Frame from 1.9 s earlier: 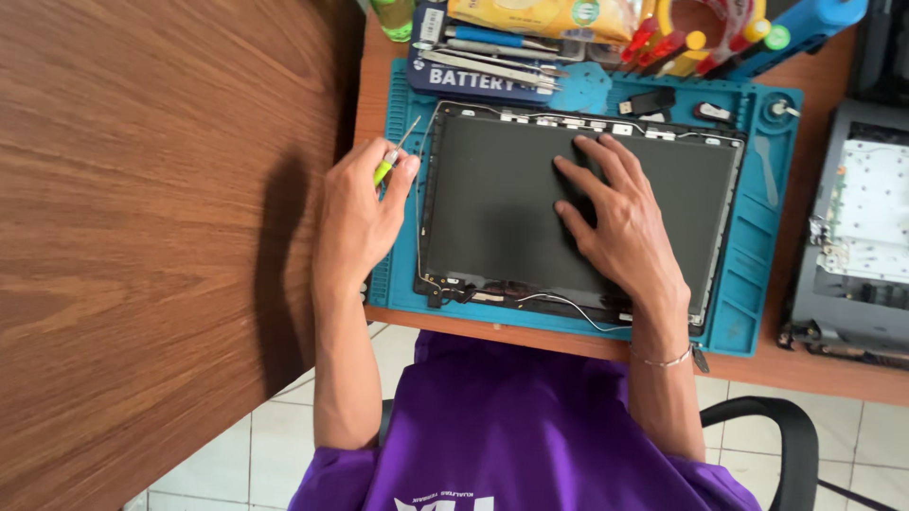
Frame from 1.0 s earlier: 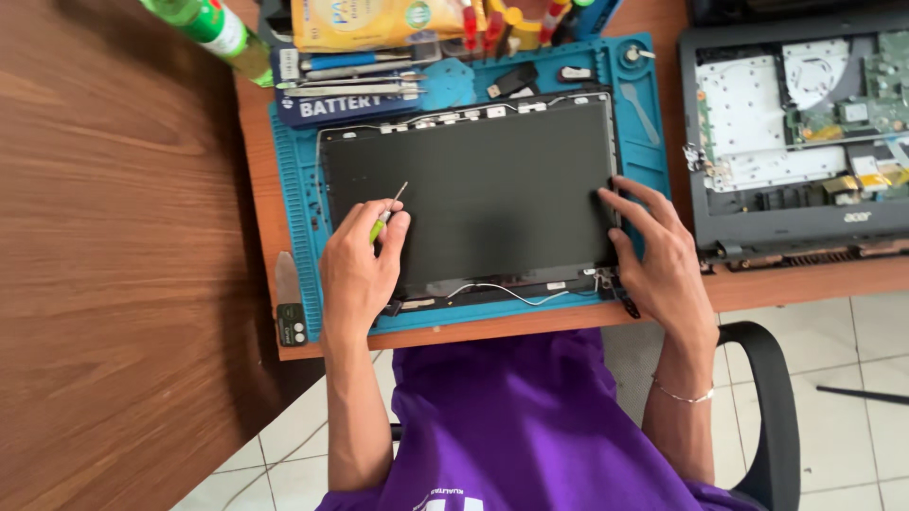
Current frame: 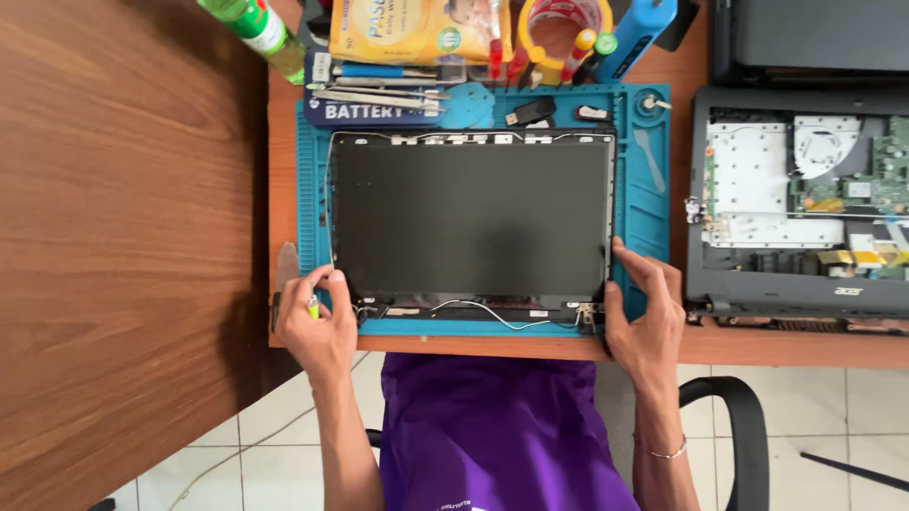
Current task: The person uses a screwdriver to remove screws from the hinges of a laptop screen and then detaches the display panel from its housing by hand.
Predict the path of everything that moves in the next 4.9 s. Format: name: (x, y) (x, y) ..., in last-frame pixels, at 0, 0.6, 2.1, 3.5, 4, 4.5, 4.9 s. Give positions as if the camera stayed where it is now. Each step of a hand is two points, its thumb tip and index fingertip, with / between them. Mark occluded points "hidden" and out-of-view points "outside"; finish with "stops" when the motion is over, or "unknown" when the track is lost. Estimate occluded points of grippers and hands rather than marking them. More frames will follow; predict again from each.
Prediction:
green-handled screwdriver: (313, 302) (320, 306) (306, 293) (307, 289) (311, 291) (315, 291) (488, 296)
laptop screen assembly: (472, 227) (465, 205) stops
left hand: (336, 273)/(332, 266) (333, 273)/(332, 262) (322, 270)/(325, 260) (314, 266)/(316, 257) (328, 266)/(320, 254) (348, 278)/(334, 260) (494, 300)/(519, 274)
right hand: (614, 282)/(620, 247) (617, 278)/(617, 255) (619, 270)/(613, 249) (608, 265)/(604, 257) (610, 264)/(607, 252) (606, 272)/(605, 255) (605, 270)/(597, 256)

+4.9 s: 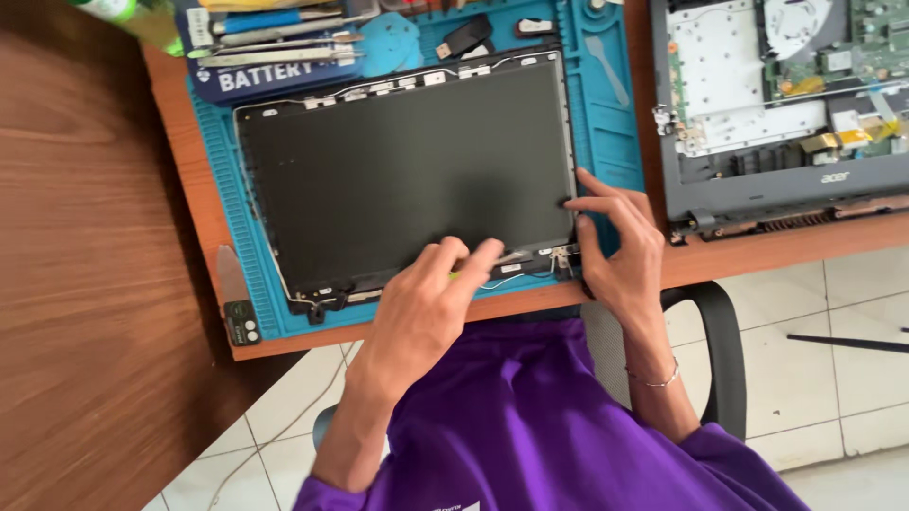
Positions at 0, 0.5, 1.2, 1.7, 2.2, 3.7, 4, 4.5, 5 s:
green-handled screwdriver: (460, 274) (517, 236) (513, 245) (538, 250) (534, 248) hidden hidden hidden hidden
left hand: (467, 277)/(489, 243) (507, 264)/(514, 217) (503, 258)/(505, 231) (519, 255)/(509, 258) (515, 258)/(521, 257) (581, 278)/(572, 280) (579, 278)/(576, 275) (590, 281)/(587, 274) (587, 280)/(588, 279)
right hand: (585, 219)/(574, 206) (586, 242)/(564, 210) (581, 282)/(574, 255) (579, 277)/(574, 260) (579, 276)/(580, 249) (585, 282)/(583, 234) (584, 276)/(584, 234) stops

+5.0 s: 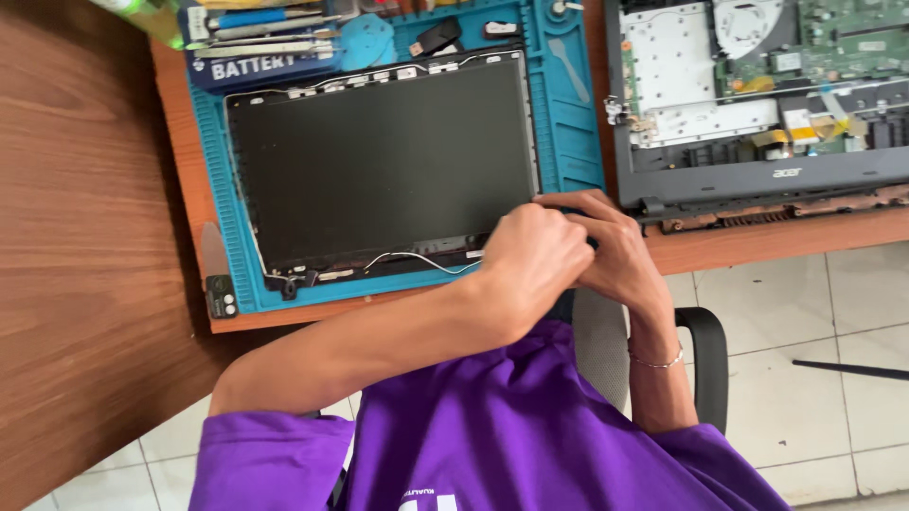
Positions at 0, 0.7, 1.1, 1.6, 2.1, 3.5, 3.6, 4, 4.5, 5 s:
green-handled screwdriver: hidden hidden hidden hidden hidden hidden hidden hidden (517, 236) (395, 248)
left hand: (545, 267)/(546, 266) (541, 256)/(544, 248) (542, 261)/(545, 257) (541, 258)/(541, 256) (528, 257)/(528, 247) (532, 267)/(532, 267) (532, 266)/(531, 264) (532, 267)/(526, 270) (505, 247)/(494, 244) (398, 256)/(392, 234)
right hand: (546, 259)/(544, 220) (552, 246)/(553, 218) (544, 248)/(547, 212) (548, 248)/(545, 213) (551, 242)/(549, 220) (551, 265)/(547, 224) (552, 260)/(547, 224) (547, 265)/(544, 218) (545, 239)/(538, 213) (537, 227)/(533, 206)

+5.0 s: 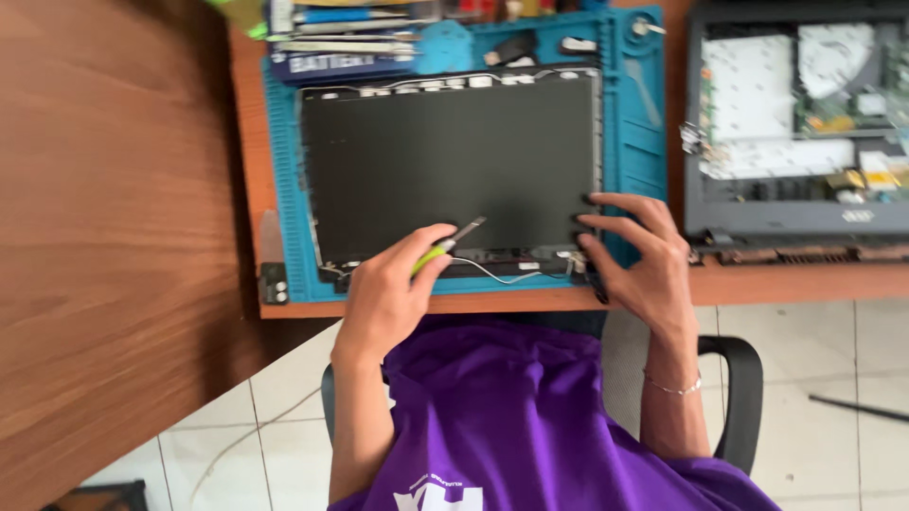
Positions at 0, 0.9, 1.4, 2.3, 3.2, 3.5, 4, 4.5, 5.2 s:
green-handled screwdriver: (445, 246) (275, 265) (274, 248) hidden (275, 231) (275, 226) (265, 222) (259, 219) (533, 235)
laptop screen assembly: (453, 175) (453, 175) (453, 175) (453, 175) (446, 186) (453, 176) (447, 164) (444, 154) (428, 148)
left hand: (447, 253)/(444, 230) (279, 250)/(280, 220) (276, 247)/(261, 202) (290, 257)/(291, 210) (280, 233)/(299, 236) (279, 232)/(301, 232) (272, 225)/(299, 220) (269, 224)/(289, 224) (509, 249)/(522, 225)
right hand: (586, 238)/(586, 217) (583, 202)/(577, 190) (583, 198)/(576, 187) (553, 205)/(553, 182) (555, 178)/(588, 120) (562, 180)/(596, 128) (563, 170)/(590, 116) (580, 182)/(593, 125) (588, 253)/(582, 223)

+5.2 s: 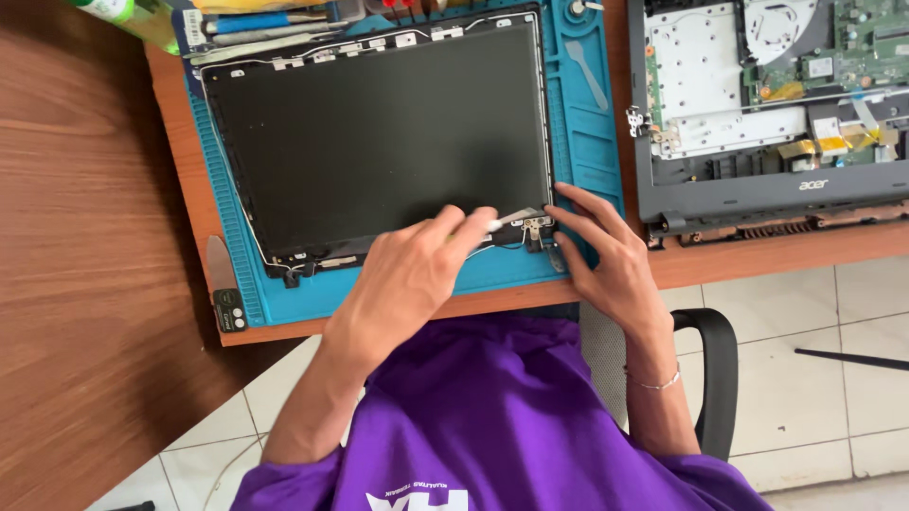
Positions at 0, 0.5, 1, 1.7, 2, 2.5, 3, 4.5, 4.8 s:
green-handled screwdriver: (494, 226) (528, 223) hidden hidden hidden hidden hidden hidden hidden
left hand: (472, 242)/(482, 216) (499, 230)/(501, 229) (526, 249)/(524, 247) (579, 252)/(576, 252) (580, 271)/(571, 256) (576, 241)/(574, 244) (587, 265)/(577, 250) (581, 235)/(582, 233) (584, 250)/(586, 247)
right hand: (560, 236)/(550, 206) (561, 236)/(555, 207) (566, 237)/(560, 210) (567, 255)/(582, 222) (572, 253)/(579, 227) (568, 250)/(582, 236) (564, 252)/(581, 232) (581, 252)/(582, 232) (574, 248)/(587, 235)

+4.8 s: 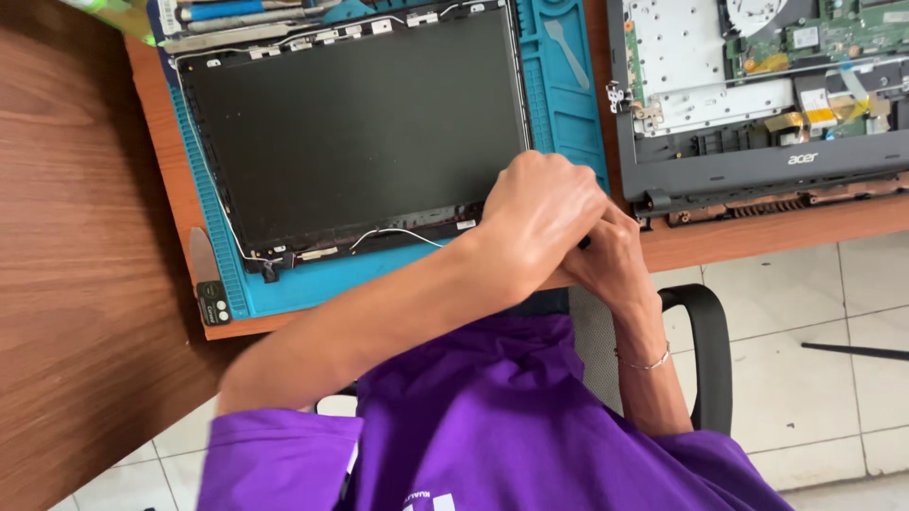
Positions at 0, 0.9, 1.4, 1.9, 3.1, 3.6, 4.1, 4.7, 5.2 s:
left hand: (558, 231)/(559, 228) (544, 219)/(543, 217) (546, 228)/(540, 229) (551, 229)/(546, 215) (546, 230)/(541, 228) (553, 227)/(548, 228) (560, 226)/(554, 229) (562, 236)/(567, 222) (559, 228)/(561, 218)
right hand: (551, 232)/(565, 218) (566, 227)/(566, 204) (572, 234)/(566, 195) (566, 243)/(565, 217) (570, 238)/(558, 213) (566, 242)/(563, 228) (566, 248)/(563, 229) (554, 249)/(561, 232) (551, 245)/(553, 229)

